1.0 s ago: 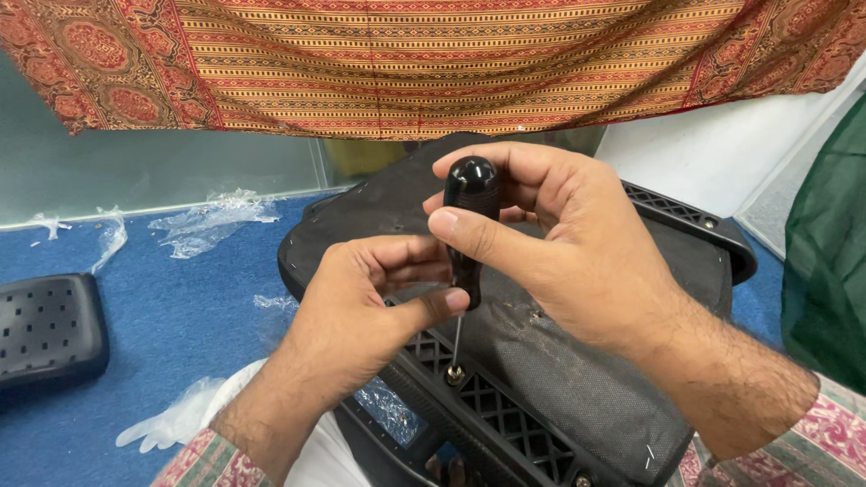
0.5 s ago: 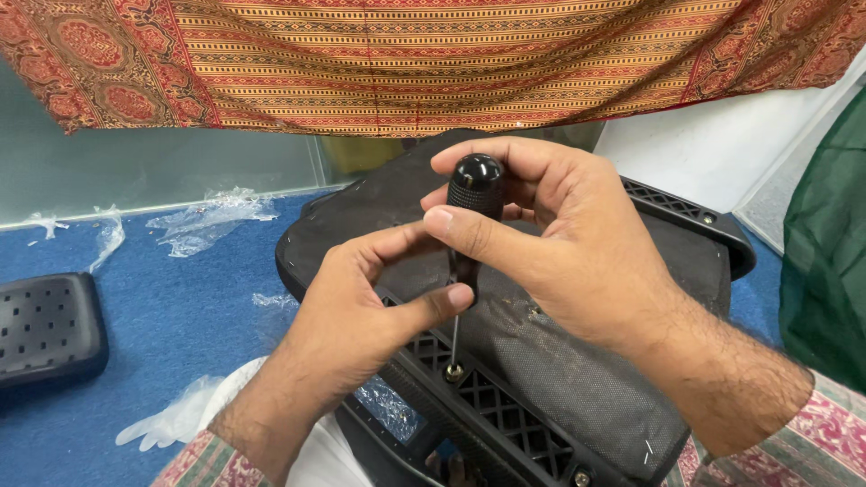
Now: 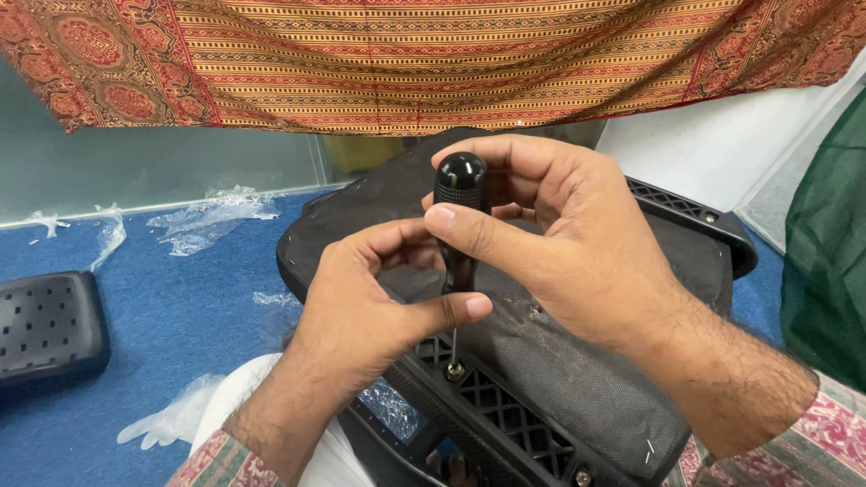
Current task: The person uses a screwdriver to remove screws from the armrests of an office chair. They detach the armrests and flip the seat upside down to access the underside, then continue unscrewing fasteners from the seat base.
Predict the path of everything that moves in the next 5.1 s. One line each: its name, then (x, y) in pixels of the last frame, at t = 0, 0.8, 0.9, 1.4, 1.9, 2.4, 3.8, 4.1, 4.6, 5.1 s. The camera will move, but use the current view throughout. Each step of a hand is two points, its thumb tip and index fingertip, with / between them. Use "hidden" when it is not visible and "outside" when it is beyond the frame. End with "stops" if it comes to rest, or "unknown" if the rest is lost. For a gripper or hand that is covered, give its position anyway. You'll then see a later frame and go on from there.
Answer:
black-handled screwdriver: (459, 254) (467, 255) (467, 255) (468, 254) (474, 255) (464, 256) (423, 283) (425, 290) (431, 303) (423, 270)
small metal screw: (455, 368) (456, 367) (456, 367) (455, 366) (457, 366) (456, 365) hidden (477, 350) (544, 313) (536, 314)
left hand: (475, 303)/(462, 237) (479, 305)/(476, 253) (477, 305)/(466, 244) (474, 294)/(466, 218) (488, 310)/(470, 224) (486, 304)/(485, 255) (438, 300)/(438, 276) (441, 300)/(441, 284) (446, 311)/(448, 294) (436, 293)/(437, 264)
right hand: (445, 222)/(440, 172) (453, 220)/(445, 168) (453, 223)/(445, 171) (458, 220)/(450, 169) (460, 221)/(453, 172) (452, 224)/(446, 171) (449, 362)/(453, 347) (477, 331)/(473, 325) (535, 297)/(542, 288) (471, 252)/(462, 243)

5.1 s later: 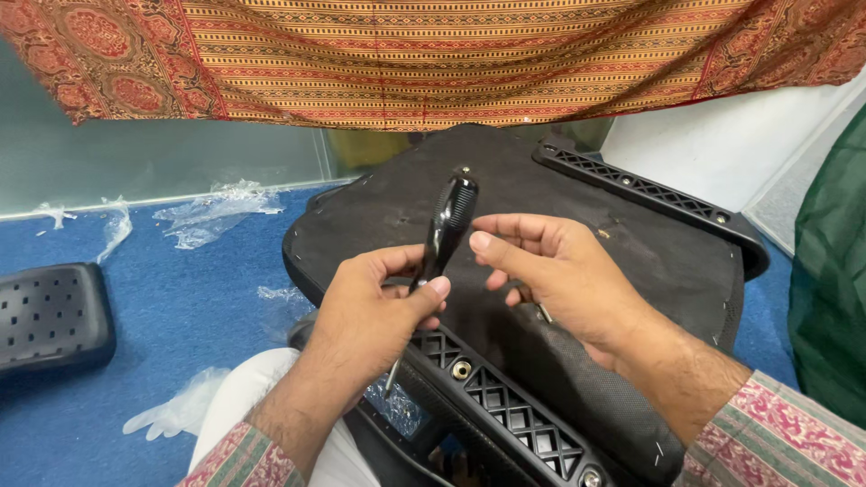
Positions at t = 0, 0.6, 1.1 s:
black-handled screwdriver: (432, 266) (450, 248) (454, 244)
left hand: (444, 290)/(445, 261) (404, 339)/(392, 272) (410, 382)/(375, 262)
right hand: (481, 249)/(471, 240) (468, 233)/(460, 218) (471, 226)/(469, 208)

